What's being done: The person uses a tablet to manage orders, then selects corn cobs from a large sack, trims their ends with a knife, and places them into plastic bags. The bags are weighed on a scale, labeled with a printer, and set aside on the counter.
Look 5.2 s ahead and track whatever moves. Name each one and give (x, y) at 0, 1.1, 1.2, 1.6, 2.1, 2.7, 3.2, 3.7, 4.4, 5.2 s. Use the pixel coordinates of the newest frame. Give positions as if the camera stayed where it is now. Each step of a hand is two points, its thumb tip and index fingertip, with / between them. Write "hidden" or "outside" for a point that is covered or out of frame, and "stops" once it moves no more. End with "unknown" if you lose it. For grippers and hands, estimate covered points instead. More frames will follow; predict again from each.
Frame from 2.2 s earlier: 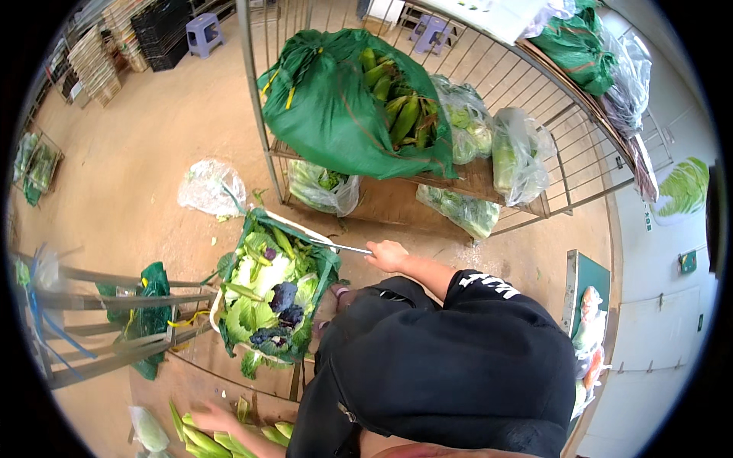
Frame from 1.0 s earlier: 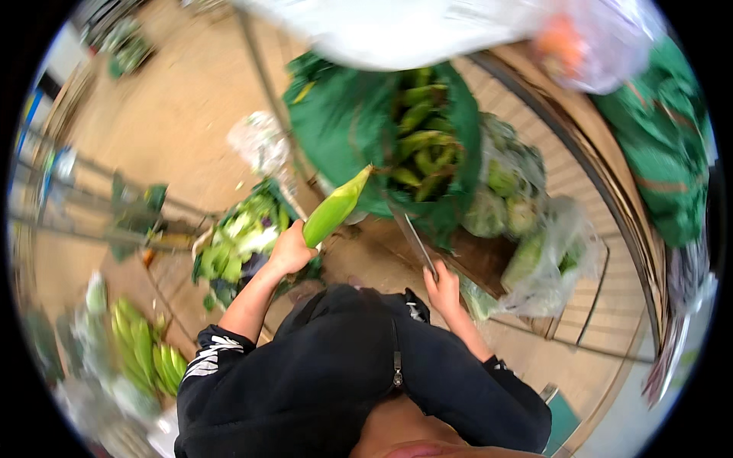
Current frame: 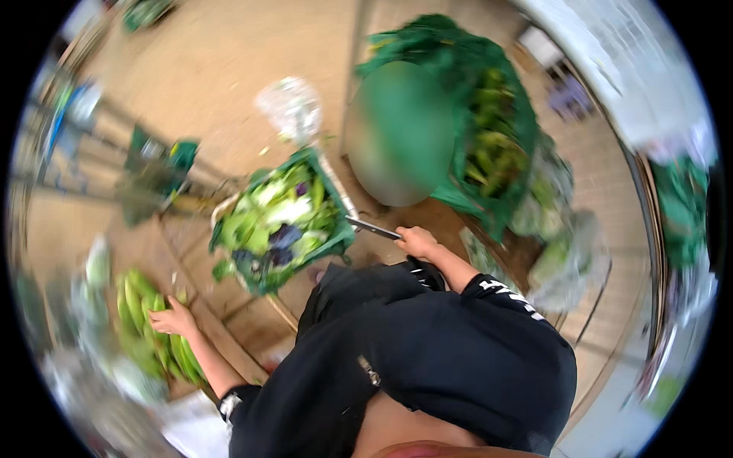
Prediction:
cleaver knife: (372, 228) (460, 259) (459, 240) (338, 217) (292, 214) (370, 214) (424, 235) (440, 280) (482, 262) (417, 205)
green corn cob: hidden (450, 179) (420, 160) (302, 229) (211, 262) (139, 296) hidden hidden hidden hidden
green corn cob: hidden hidden hidden hidden hidden hidden hidden hidden (482, 157) (345, 213)
left hand: (170, 297)/(150, 309) (459, 193)/(453, 161) (435, 198)/(420, 167) (311, 256)/(293, 253) (227, 279)/(226, 272) (144, 313)/(148, 321) (339, 165)/(343, 146) (469, 127)/(475, 111) (463, 164)/(472, 142) (351, 236)/(335, 217)
right hand: (396, 244)/(400, 238) (469, 281)/(472, 278) (469, 262)/(471, 257) (374, 234)/(369, 220) (323, 229)/(326, 224) (393, 233)/(397, 231) (435, 259)/(439, 258) (437, 305)/(438, 305) (475, 289)/(476, 292) (430, 231)/(432, 227)

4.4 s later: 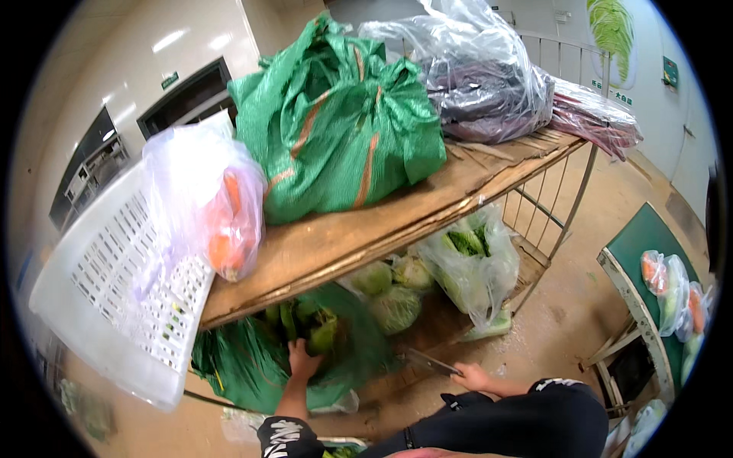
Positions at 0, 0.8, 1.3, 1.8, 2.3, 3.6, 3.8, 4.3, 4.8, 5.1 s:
cleaver knife: (427, 362) (320, 429) outside (355, 443) (411, 404) (336, 430) outside outside outside (334, 449)
green corn cob: (322, 334) outside outside hidden hidden hidden hidden hidden hidden hidden
left hand: (321, 355)/(304, 339) outside outside unknown
right hand: (451, 377)/(457, 374) (346, 431)/(345, 426) outside (375, 437)/(375, 431) (438, 407)/(441, 401) (363, 425)/(364, 419) (333, 451)/(330, 447) outside outside (354, 442)/(354, 435)

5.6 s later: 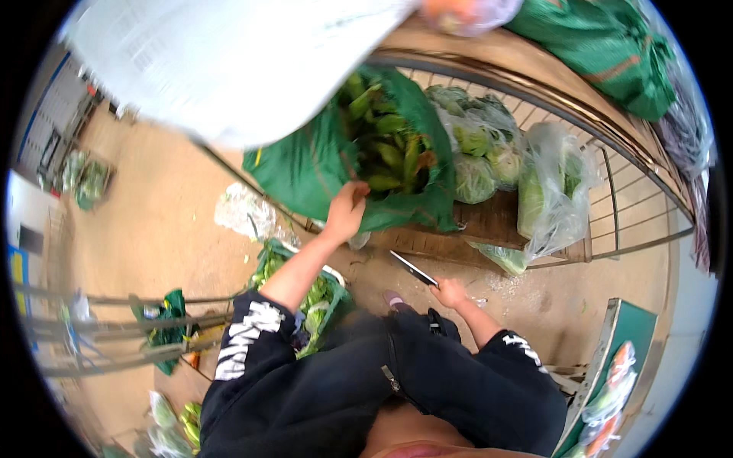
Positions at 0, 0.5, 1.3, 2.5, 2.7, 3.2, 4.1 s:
cleaver knife: (412, 269) (436, 290) (325, 247) (394, 273) (422, 277) (457, 254) (263, 287)
green corn cob: hidden hidden hidden hidden (359, 135) (381, 168) (245, 328)
left hand: (360, 200)/(362, 185) (345, 128)/(343, 118) (253, 313)/(260, 309) (318, 210)/(323, 201) (374, 162)/(357, 151) (363, 209)/(347, 181) (259, 357)/(237, 350)
right hand: (430, 287)/(434, 283) (448, 312)/(451, 311) (352, 268)/(348, 259) (422, 286)/(422, 279) (443, 295)/(446, 291) (469, 278)/(470, 273) (294, 295)/(293, 290)

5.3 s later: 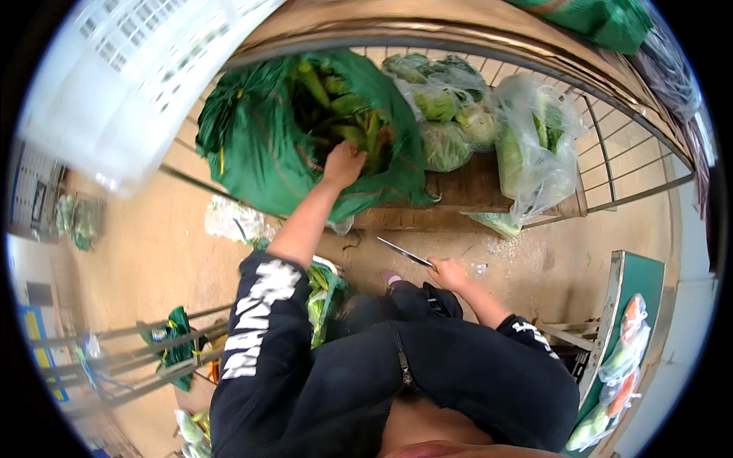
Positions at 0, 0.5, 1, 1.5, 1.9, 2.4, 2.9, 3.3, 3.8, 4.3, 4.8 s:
cleaver knife: (405, 253) (438, 238) (310, 250) (274, 291) (296, 274) (356, 250) (435, 246) (440, 234) (357, 229) (245, 313) (302, 286)
green corn cob: (349, 135) (362, 133) (258, 284) (235, 360) (202, 375) hidden hidden hidden hidden hidden hidden
green corn cob: hidden hidden hidden hidden hidden hidden (356, 135) (292, 115) (318, 339) (257, 332) (212, 432)
left hand: (365, 155)/(358, 150) (365, 159)/(365, 151) (277, 316)/(257, 311) (257, 374)/(247, 370) (224, 385)/(214, 384) (217, 306)/(210, 300) (359, 164)/(363, 157) (235, 119)/(232, 111) (335, 346)/(313, 320) (275, 341)/(263, 339) (214, 428)/(223, 428)
right hand: (428, 269)/(431, 263) (457, 259)/(459, 254) (344, 257)/(337, 249) (300, 287)/(299, 281) (320, 272)/(323, 268) (386, 258)/(386, 249) (454, 268)/(458, 264) (457, 251)/(461, 249) (386, 238)/(383, 234) (266, 306)/(262, 305) (324, 284)/(325, 278)

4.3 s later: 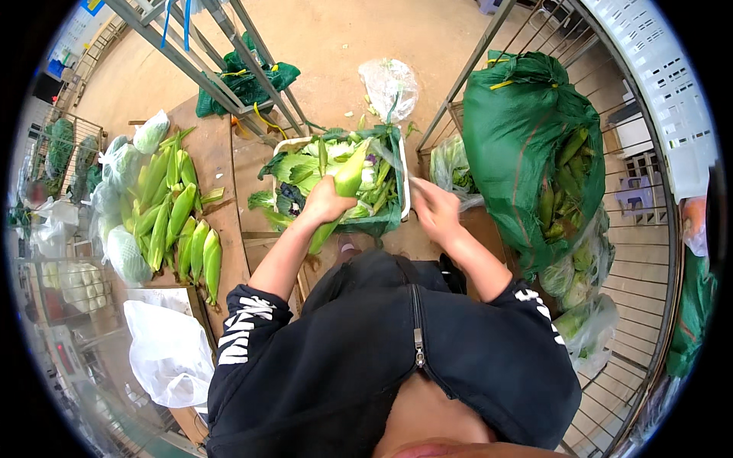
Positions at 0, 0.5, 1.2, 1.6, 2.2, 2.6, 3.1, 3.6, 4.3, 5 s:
cleaver knife: (395, 167) (406, 200) (471, 285) (479, 308) (483, 316) (518, 251) (414, 177) (387, 127) (207, 148) (204, 156)
green corn cob: (346, 177) (172, 171) hidden hidden hidden hidden hidden hidden hidden hidden
green corn cob: hidden hidden hidden hidden (577, 230) (462, 196) (367, 193) (316, 157) (211, 286) (179, 312)
green corn cob: hidden hidden hidden hidden hidden hidden (213, 261) (213, 261) (213, 261) (174, 277)
left hand: (351, 202)/(336, 185) (180, 171)/(184, 180) (518, 209)/(529, 208) (499, 170)/(511, 168) (562, 194)/(575, 197) (428, 216)/(421, 207) (362, 218)/(352, 210) (320, 181)/(311, 161) (237, 299)/(232, 300) (214, 314)/(203, 323)
right hand: (417, 190)/(417, 184) (423, 224)/(427, 221) (463, 309)/(465, 306) (464, 327)/(465, 328) (464, 335)/(464, 338) (508, 281)/(512, 275) (431, 197)/(434, 193) (400, 157)/(406, 156) (233, 164)/(223, 153) (184, 273)/(185, 283)

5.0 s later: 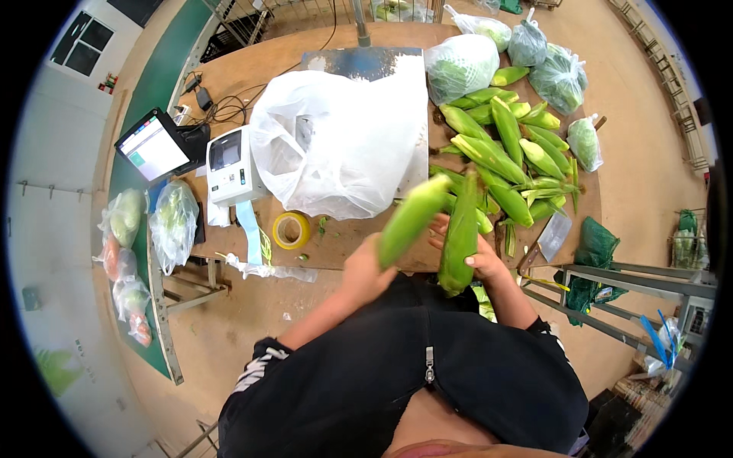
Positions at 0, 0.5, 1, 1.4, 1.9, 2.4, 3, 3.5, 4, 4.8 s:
white plastic bag: (332, 143) (352, 129) (352, 145) (336, 111) (343, 114) (343, 121) (320, 115) (362, 117) (351, 111) (353, 94)
green corn cob: (411, 220) (342, 177) (338, 116) hidden hidden hidden hidden hidden hidden hidden
green corn cob: (460, 235) (329, 213) hidden hidden hidden hidden hidden hidden hidden hidden
pair of green corn cobs: (463, 199) (463, 199) (463, 199) (463, 199) (449, 201) (444, 135) (366, 119) (370, 124) stops
green corn cob: (505, 197) (505, 197) (505, 197) (505, 197) (505, 197) hidden hidden (483, 167) (496, 89) hidden
left hand: (398, 265)/(388, 239) (281, 136)/(285, 129) (269, 152)/(268, 144) (321, 150)/(277, 131) (291, 135)/(282, 122) (286, 139)/(288, 123) (249, 169)/(245, 132) (288, 165)/(282, 138) (243, 145)/(246, 125) (299, 140)/(273, 120)
right hand: (462, 259)/(443, 222) (357, 175)/(339, 175) (414, 170)/(403, 174) (458, 223)/(461, 210) (454, 232)/(453, 204) (461, 155)/(463, 120) (410, 120)/(370, 97) (486, 184)/(490, 163) (481, 104)/(513, 78) (470, 227)/(492, 216)

